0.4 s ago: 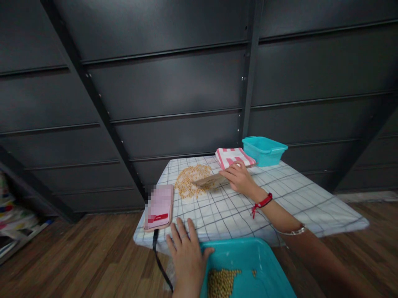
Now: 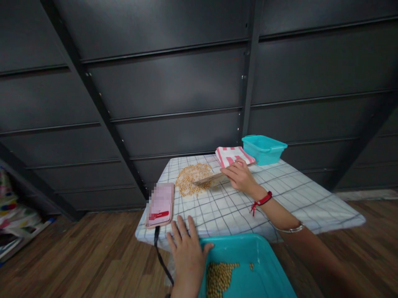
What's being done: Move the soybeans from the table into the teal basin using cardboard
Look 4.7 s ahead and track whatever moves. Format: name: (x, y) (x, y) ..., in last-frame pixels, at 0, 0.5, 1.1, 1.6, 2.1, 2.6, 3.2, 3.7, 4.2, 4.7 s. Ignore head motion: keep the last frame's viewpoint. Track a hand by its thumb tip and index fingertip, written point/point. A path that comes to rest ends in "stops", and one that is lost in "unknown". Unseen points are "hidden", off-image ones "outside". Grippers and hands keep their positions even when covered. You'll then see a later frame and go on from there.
brown cardboard piece: (218, 176) (217, 177) (217, 181) (220, 183) (219, 184) (220, 184) (216, 185) (216, 188) (222, 190) (226, 192)
small bunch of soybeans: hidden hidden (208, 193) (208, 196) (206, 197) (206, 198) (206, 199) (207, 199) (208, 202) (210, 206)
right hand: (229, 175)/(219, 172) (228, 176)/(218, 174) (227, 180)/(218, 178) (228, 181)/(220, 178) (228, 182)/(220, 180) (229, 181)/(222, 179) (226, 184)/(216, 182) (225, 184)/(216, 184) (231, 189)/(219, 187) (235, 192)/(223, 189)

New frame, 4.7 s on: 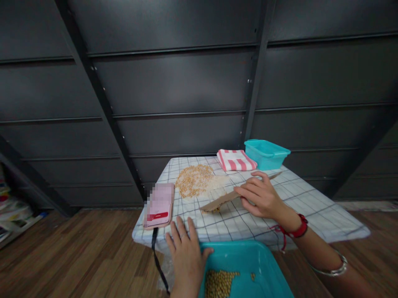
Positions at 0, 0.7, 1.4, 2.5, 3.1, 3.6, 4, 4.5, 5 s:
brown cardboard piece: (234, 195) (236, 201) (237, 201) (259, 202) (258, 206) (259, 206) (259, 205) (249, 195) (242, 202)
small bunch of soybeans: (216, 210) (218, 212) (220, 213) (218, 218) stops
right hand: (243, 196)/(231, 192) (247, 199)/(238, 196) (247, 200)/(239, 197) (269, 202)/(261, 199) (271, 205)/(262, 201) (272, 204)/(262, 201) (272, 205)/(261, 201) (258, 195)/(250, 193) (254, 202)/(245, 199)

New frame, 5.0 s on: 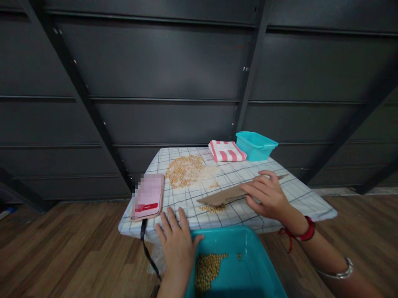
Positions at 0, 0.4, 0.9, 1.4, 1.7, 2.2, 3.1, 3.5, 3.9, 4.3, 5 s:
brown cardboard piece: (236, 191) (234, 194) (245, 193) (257, 193) (265, 195) (280, 199) (276, 224) (265, 208) (247, 204) (260, 223) (258, 179)
small bunch of soybeans: (213, 209) (212, 209) (216, 216) (216, 216) (216, 216) (216, 216) (216, 216) (216, 216) (215, 218) (219, 253) hidden
right hand: (248, 191)/(240, 189) (247, 191)/(240, 190) (260, 188)/(251, 187) (266, 190)/(258, 186) (273, 192)/(265, 188) (290, 196)/(282, 192) (291, 226)/(278, 220) (279, 210)/(269, 205) (256, 205)/(247, 202) (278, 220)/(266, 216) (260, 178)/(254, 174)

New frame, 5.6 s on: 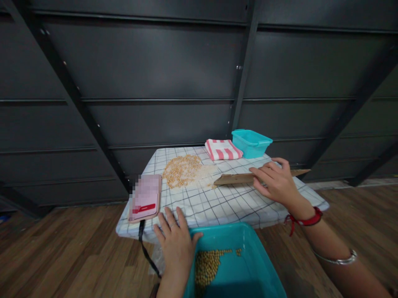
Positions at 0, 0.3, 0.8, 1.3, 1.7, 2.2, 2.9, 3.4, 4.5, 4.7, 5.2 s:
brown cardboard piece: (252, 177) (252, 178) (249, 180) (247, 183) (243, 184) (247, 190) (258, 207) (256, 203) (244, 180) (245, 183) (245, 188)
right hand: (254, 174)/(248, 172) (255, 176)/(249, 173) (254, 179)/(246, 175) (253, 181)/(245, 178) (248, 184)/(240, 181) (255, 186)/(247, 185) (267, 210)/(258, 206) (266, 205)/(259, 201) (247, 180)/(241, 176) (249, 181)/(242, 178) (250, 186)/(242, 183)

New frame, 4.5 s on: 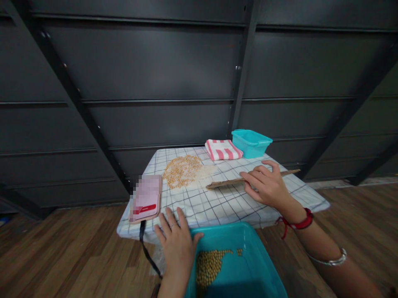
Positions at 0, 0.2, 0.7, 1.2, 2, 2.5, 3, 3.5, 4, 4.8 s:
brown cardboard piece: (244, 180) (245, 182) (244, 188) (246, 195) (246, 208) (250, 197) (233, 176) (230, 178) (227, 163) (218, 163)
right hand: (246, 180)/(240, 176) (248, 181)/(241, 178) (249, 186)/(241, 183) (255, 196)/(246, 192) (260, 207)/(250, 204) (262, 198)/(253, 194) (237, 178)/(232, 175) (236, 181)/(229, 179) (236, 162)/(230, 162) (221, 161)/(215, 157)

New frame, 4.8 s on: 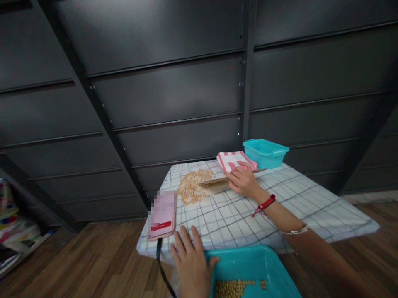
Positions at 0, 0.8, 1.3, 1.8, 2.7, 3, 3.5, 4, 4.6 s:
brown cardboard piece: (226, 180) (221, 180) (221, 184) (223, 184) (222, 188) (226, 193) (229, 196) (232, 196) (233, 195)
right hand: (229, 178)/(223, 174) (227, 177)/(221, 174) (227, 180)/(220, 177) (230, 181)/(222, 178) (229, 185)/(221, 184) (233, 190)/(225, 188) (238, 192)/(229, 189) (240, 193)/(231, 192) (240, 193)/(233, 192)

